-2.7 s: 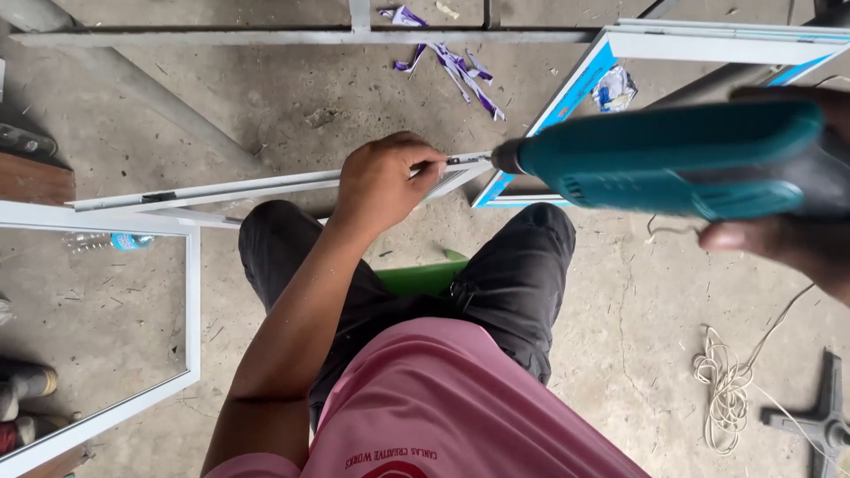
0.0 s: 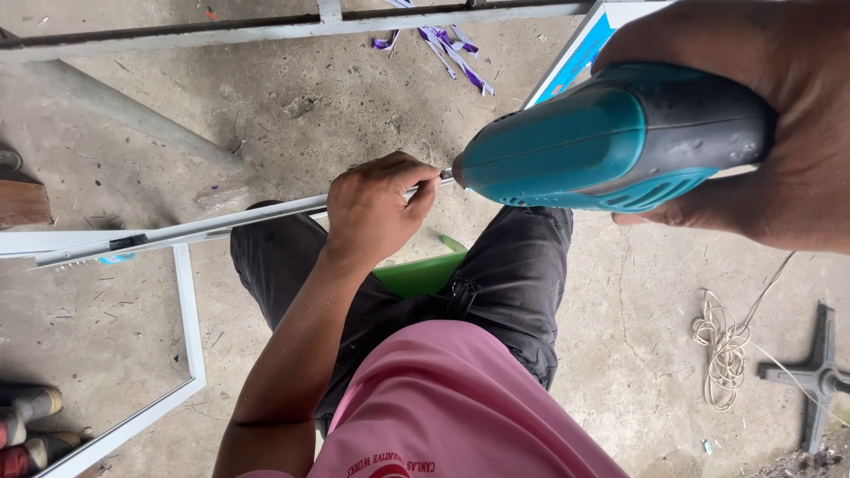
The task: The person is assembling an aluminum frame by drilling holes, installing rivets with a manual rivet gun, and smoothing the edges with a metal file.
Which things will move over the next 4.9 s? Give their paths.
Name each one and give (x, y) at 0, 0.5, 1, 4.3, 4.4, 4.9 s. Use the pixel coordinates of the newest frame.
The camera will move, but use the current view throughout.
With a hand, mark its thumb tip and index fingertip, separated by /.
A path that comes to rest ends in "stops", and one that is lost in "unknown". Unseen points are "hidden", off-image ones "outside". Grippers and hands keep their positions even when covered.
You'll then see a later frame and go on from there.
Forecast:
teal electric drill: hidden hidden (611, 149) outside outside outside
white aluminum frame: (266, 216) (269, 217) (272, 216) (272, 198) (274, 203) (278, 195)
left hand: (429, 176)/(431, 184) (426, 175)/(435, 176) (427, 177)/(436, 178) (423, 163)/(426, 169) (426, 165)/(432, 171) (426, 158)/(433, 159)

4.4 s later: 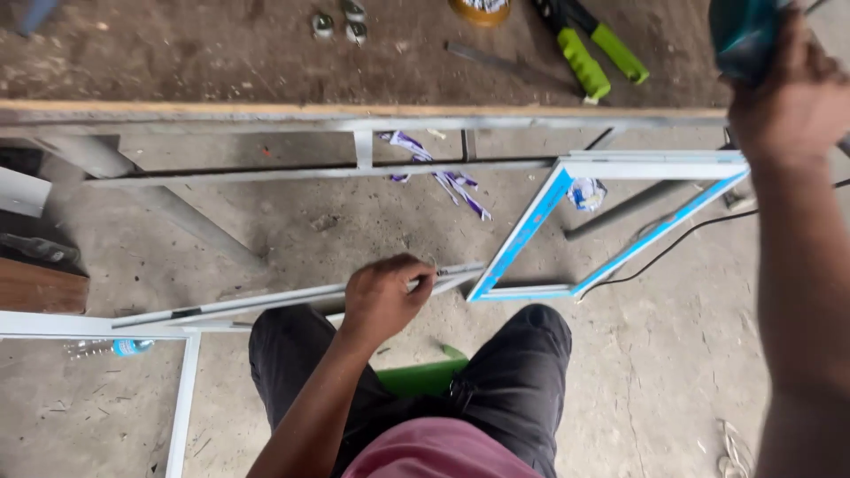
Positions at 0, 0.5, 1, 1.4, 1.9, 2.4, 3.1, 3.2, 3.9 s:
teal electric drill: (744, 37) outside hidden hidden hidden hidden (642, 133) (642, 133) hidden
rivet gun with green handles: (587, 40) (587, 40) (549, 167) (516, 275) (508, 312) (498, 317) (441, 281) (435, 277) (449, 291)
white aluminum frame: (305, 296) (310, 289) (295, 289) (297, 287) (293, 294) (291, 292) (285, 288) stops
right hand: (732, 92)/(781, 34) (643, 25)/(680, 12) unknown

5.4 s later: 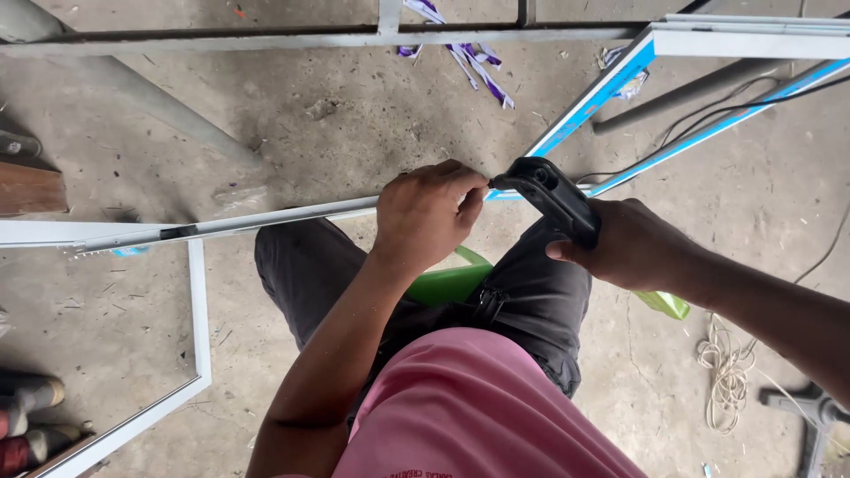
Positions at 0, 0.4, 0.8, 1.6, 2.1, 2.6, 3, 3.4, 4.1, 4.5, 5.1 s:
rivet gun with green handles: (574, 219) (596, 236) (589, 228) (607, 244) (608, 252) (694, 161) (755, 214) (703, 284) (746, 277) (683, 245) (677, 174)
white aluminum frame: (305, 214) (310, 218) (314, 224) (328, 227) (317, 221) (320, 214) (322, 195) (314, 111) (441, 31) stops
left hand: (474, 187)/(475, 197) (472, 189)/(477, 197) (475, 196)/(480, 200) (478, 199)/(479, 206) (477, 190)/(477, 199) (469, 184)/(477, 188) (457, 186)/(454, 179) (419, 103)/(432, 83) unknown
right hand: (551, 253)/(587, 245) (572, 257)/(602, 255) (558, 250)/(590, 244) (553, 257)/(591, 253) (553, 251)/(581, 256) (622, 208)/(653, 192) (719, 242)/(742, 254) (641, 261)/(628, 268) (679, 261)/(636, 256) (641, 246)/(602, 244) (615, 174)/(562, 191)

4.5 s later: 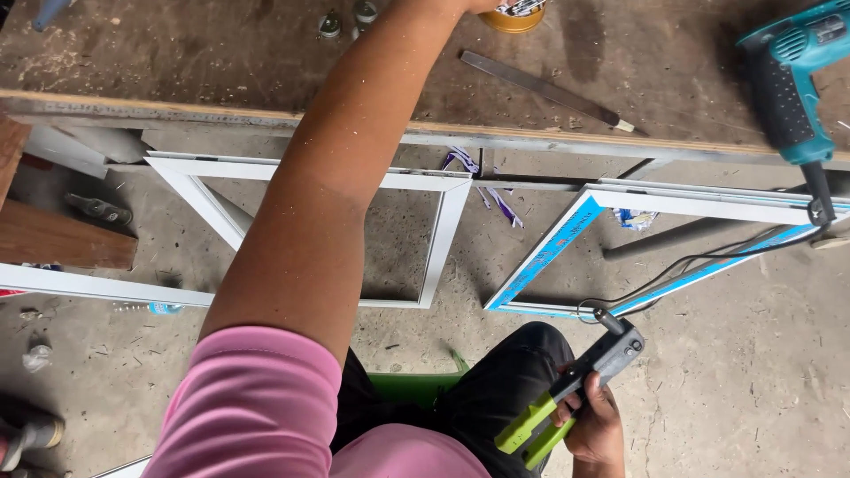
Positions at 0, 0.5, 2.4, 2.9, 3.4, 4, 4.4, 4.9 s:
teal electric drill: (792, 77) (792, 77) hidden hidden (606, 263) (569, 267) (569, 260) (545, 252)
rivet gun with green handles: (584, 378) (495, 315) (636, 165) stops
white aluminum frame: (385, 181) (385, 181) (297, 244) (285, 281) (287, 281) (290, 278) (285, 279) (279, 278)
right hand: (593, 377)/(559, 369) (531, 303)/(487, 311) unknown

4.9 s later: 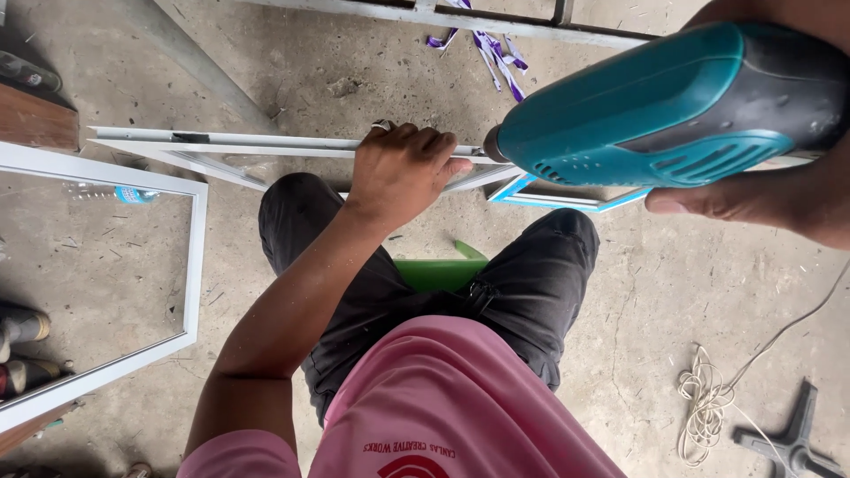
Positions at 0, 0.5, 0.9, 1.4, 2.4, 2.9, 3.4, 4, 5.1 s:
teal electric drill: (664, 113) (672, 92) (672, 82) (671, 110) outside outside hidden hidden outside
rivet gun with green handles: outside outside outside outside outside outside outside (551, 228) (572, 216)
white aluminum frame: (312, 146) (315, 144) (318, 147) (316, 150) (330, 147) (324, 158) (324, 153) (309, 143) (322, 144)
left hand: (473, 164)/(439, 155) (474, 157)/(446, 149) (478, 167)/(437, 158) (475, 170)/(438, 156) (437, 155)/(480, 148) (434, 164)/(478, 157) (435, 166)/(499, 163) (439, 153)/(472, 119) (488, 147)/(506, 107)
right hand: (660, 205)/(698, 35) (676, 186)/(664, 160) (672, 174)/(641, 99) (659, 201)/(670, 58) unknown

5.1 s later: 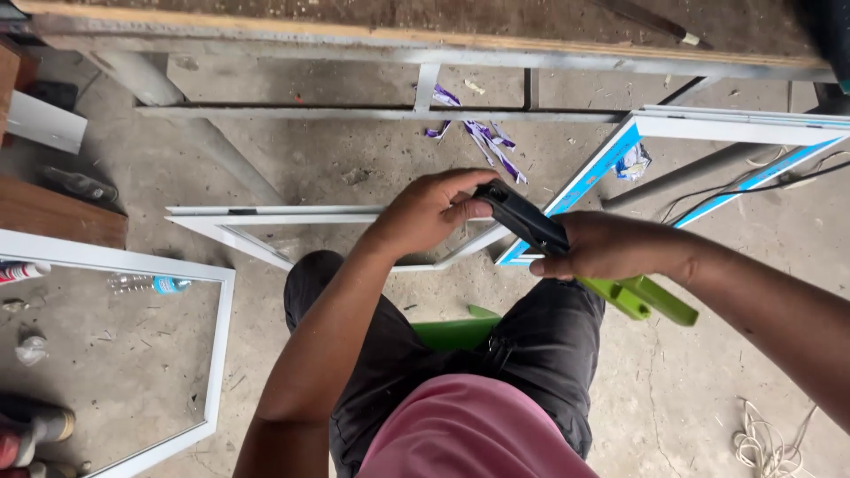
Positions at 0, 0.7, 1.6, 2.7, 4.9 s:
rivet gun with green handles: (564, 250) (597, 275) (572, 284) (545, 243) outside
white aluminum frame: (352, 215) (350, 230) (350, 217) (355, 204) (362, 194)
left hand: (488, 204)/(498, 173) (484, 232)/(505, 205) (477, 230)/(499, 203) (483, 201)/(500, 172) (349, 211)/(343, 171)
right hand: (532, 269)/(550, 268) (626, 297)/(659, 302) (622, 338)/(642, 336) (565, 297)/(578, 306) outside

